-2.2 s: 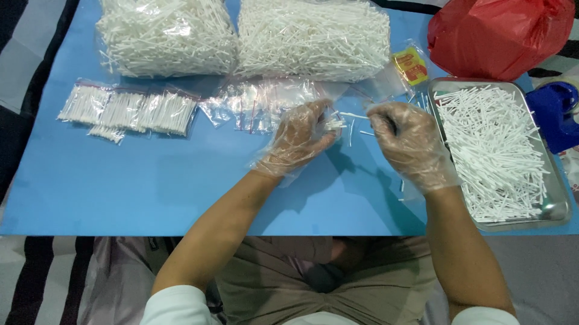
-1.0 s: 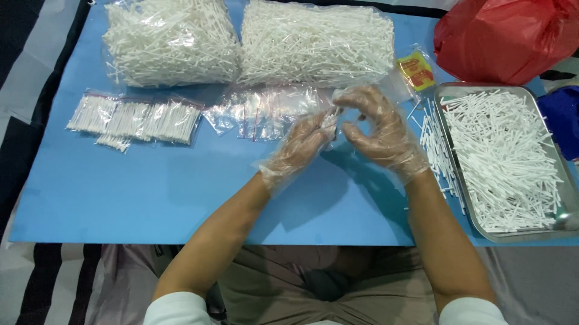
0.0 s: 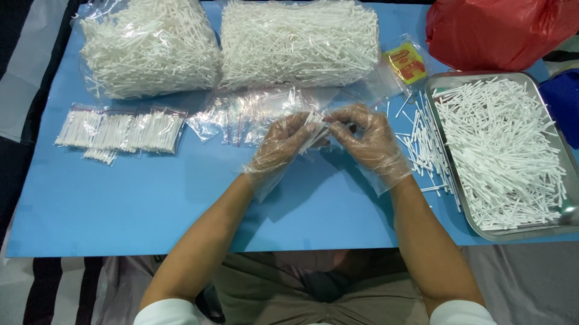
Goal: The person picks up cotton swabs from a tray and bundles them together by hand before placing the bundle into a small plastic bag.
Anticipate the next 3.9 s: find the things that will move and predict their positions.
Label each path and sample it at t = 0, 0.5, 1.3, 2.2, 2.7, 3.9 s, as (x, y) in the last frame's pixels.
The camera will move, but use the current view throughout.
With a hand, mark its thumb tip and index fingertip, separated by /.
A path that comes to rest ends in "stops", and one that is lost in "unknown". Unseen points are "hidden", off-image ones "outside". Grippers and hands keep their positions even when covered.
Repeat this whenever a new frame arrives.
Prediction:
small zip bag of cotton swabs: (314, 133) (314, 138) (314, 128) (314, 128) (312, 124) (298, 126)
left hand: (323, 125)/(329, 121) (318, 134)/(325, 134) (316, 121)/(318, 126) (315, 127)/(314, 116) (316, 127)/(311, 125) (315, 134)/(309, 134)
right hand: (329, 128)/(328, 118) (324, 134)/(324, 119) (324, 137)/(330, 122) (320, 134)/(326, 133) (319, 132)/(324, 132) (311, 147)/(316, 132)

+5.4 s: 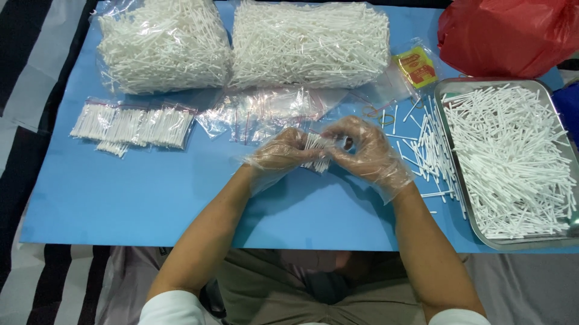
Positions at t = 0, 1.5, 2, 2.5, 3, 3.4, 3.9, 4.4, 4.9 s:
small zip bag of cotton swabs: (317, 152) (320, 155) (320, 143) (321, 143) (322, 142) (322, 144) (320, 143) (319, 147) (327, 134)
left hand: (329, 157)/(316, 157) (335, 157)/(324, 158) (323, 144)/(323, 150) (324, 136)/(325, 132) (322, 136)/(323, 137) (324, 139)/(323, 137) (323, 137)/(324, 135) (322, 141)/(322, 139) (315, 139)/(323, 132)
right hand: (324, 149)/(323, 135) (325, 155)/(321, 131) (332, 134)/(334, 130) (331, 131)/(336, 131) (330, 133)/(339, 112) (329, 140)/(330, 128) (329, 138)/(326, 129) (325, 144)/(319, 130) (338, 136)/(342, 136)

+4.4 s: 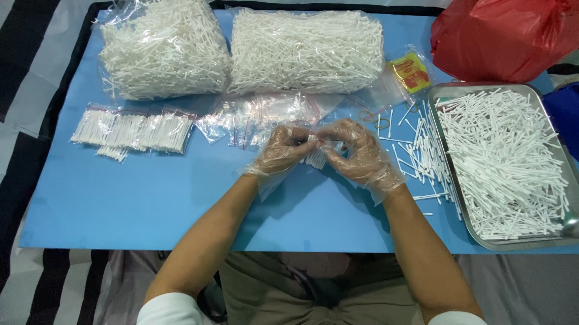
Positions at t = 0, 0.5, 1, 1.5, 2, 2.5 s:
small zip bag of cotton swabs: (318, 151) (325, 137) (231, 121) (153, 122) (171, 124) (171, 124)
left hand: (321, 145)/(321, 142) (314, 142)/(322, 136) (214, 131)/(206, 114) (142, 124)/(127, 113) (223, 117)/(216, 109) (382, 185)/(379, 169)
right hand: (324, 148)/(318, 134) (337, 139)/(340, 139) (244, 142)/(257, 105) (159, 133)/(160, 120) (295, 133)/(290, 122) (437, 199)/(443, 179)

